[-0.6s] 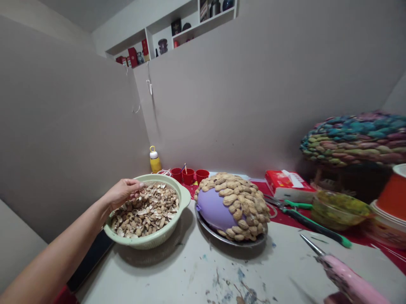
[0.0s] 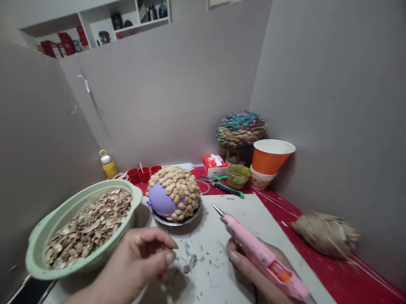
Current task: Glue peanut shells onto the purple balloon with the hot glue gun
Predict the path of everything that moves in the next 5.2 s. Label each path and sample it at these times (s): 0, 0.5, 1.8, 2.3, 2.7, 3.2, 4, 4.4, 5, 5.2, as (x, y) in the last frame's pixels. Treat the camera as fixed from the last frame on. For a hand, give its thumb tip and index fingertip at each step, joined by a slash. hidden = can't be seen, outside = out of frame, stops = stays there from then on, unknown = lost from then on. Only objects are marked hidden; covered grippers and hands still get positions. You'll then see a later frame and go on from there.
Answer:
pink hot glue gun: hidden (253, 247) (252, 255) (251, 250) (257, 236) (255, 237) (246, 239) (243, 240) stops
peanut shell: hidden hidden (223, 261) (228, 263) (181, 200) (183, 194) (184, 195) (180, 197) (184, 194) (184, 195)
left hand: (176, 256)/(171, 251) (228, 241)/(221, 247) (226, 256)/(222, 257) (232, 256)/(225, 253) (183, 207)/(178, 198) (182, 203)/(187, 200) (179, 201)/(186, 195) (179, 199)/(172, 192) (183, 198)/(180, 194) (181, 198)/(180, 194)

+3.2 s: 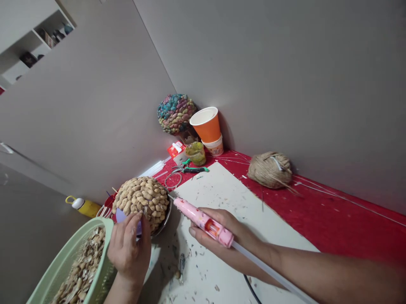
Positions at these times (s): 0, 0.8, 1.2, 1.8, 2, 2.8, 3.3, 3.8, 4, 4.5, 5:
pink hot glue gun: (204, 222) (203, 226) (201, 228) (201, 230) (201, 231) (201, 235) (203, 236) (202, 235) (203, 236) (209, 225) (213, 210)
left hand: (144, 221)/(144, 217) (140, 222)/(140, 213) (136, 222)/(131, 216) (140, 217)/(137, 214) (140, 217)/(138, 214) (147, 221)/(141, 216) (145, 220)/(140, 215) (144, 222)/(141, 215) (137, 225)/(136, 219) (191, 263)/(201, 261) (194, 270)/(202, 264)
right hand: (191, 234)/(208, 234) (195, 234)/(208, 236) (196, 236)/(209, 237) (198, 238)/(210, 238) (198, 238)/(210, 238) (198, 244)/(209, 243) (201, 244)/(213, 243) (200, 243)/(213, 243) (199, 245)/(213, 243) (195, 232)/(208, 236) (196, 222)/(201, 226)

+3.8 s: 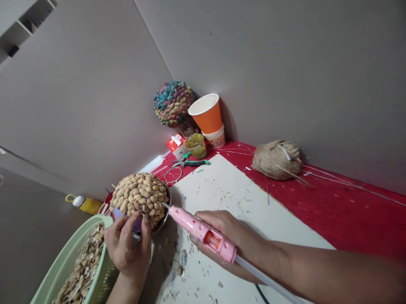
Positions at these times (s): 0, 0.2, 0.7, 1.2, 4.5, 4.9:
pink hot glue gun: (202, 233) (203, 234) (210, 222) (214, 206) hidden (206, 237)
peanut shell: hidden hidden hidden hidden (108, 294) (180, 248)
left hand: (142, 220)/(138, 214) (135, 223)/(133, 219) (191, 262)/(201, 261) (194, 268)/(203, 263) (103, 288)/(106, 292) (182, 244)/(176, 247)
right hand: (200, 241)/(213, 241) (199, 243)/(214, 241) (194, 230)/(208, 234) (196, 219)/(201, 222) unknown

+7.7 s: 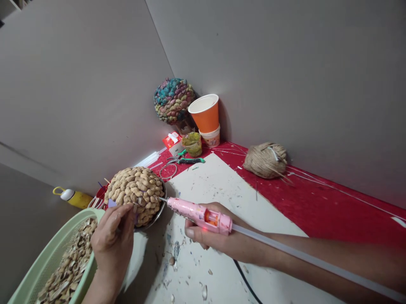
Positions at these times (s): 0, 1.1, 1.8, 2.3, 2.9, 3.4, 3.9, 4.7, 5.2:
pink hot glue gun: (199, 215) (200, 216) (201, 214) (200, 212) (203, 228) (199, 189) (180, 134) (219, 240) (219, 234)
peanut shell: (136, 205) (138, 203) (182, 231) (184, 230) (184, 248) (183, 243) (175, 229) (172, 224) (173, 223)
left hand: (132, 212)/(133, 208) (135, 213)/(137, 212) (170, 258)/(181, 241) (168, 242)/(170, 228) (183, 239)/(183, 244) (182, 237)/(182, 239) (174, 227)/(178, 224) (169, 223)/(172, 220) (170, 223)/(173, 219)
right hand: (186, 235)/(192, 234) (188, 233)/(194, 235) (183, 240)/(190, 232) (187, 227)/(193, 232) (187, 248)/(193, 244) (178, 202)/(190, 205) (164, 144)/(177, 149) (200, 258)/(223, 246) (202, 251)/(222, 240)

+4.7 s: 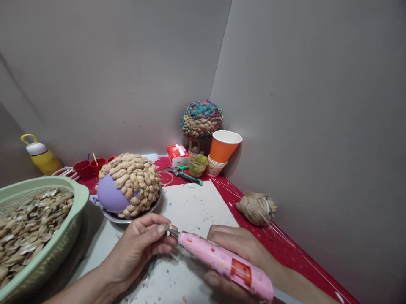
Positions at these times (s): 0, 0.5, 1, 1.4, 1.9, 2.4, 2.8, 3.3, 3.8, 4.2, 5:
pink hot glue gun: (223, 264) (218, 258) (222, 260) (218, 258) (220, 261) (221, 261) (222, 262) (221, 263) (222, 261) (220, 261) (218, 259)
right hand: (202, 278)/(221, 271) (198, 270)/(217, 264) (201, 271)/(221, 266) (199, 264)/(216, 262) (199, 266)/(219, 263) (199, 265)/(219, 263) (196, 260)/(220, 263) (194, 264)/(221, 261) (196, 258)/(220, 261) (195, 262)/(218, 259) (198, 260)/(216, 259)

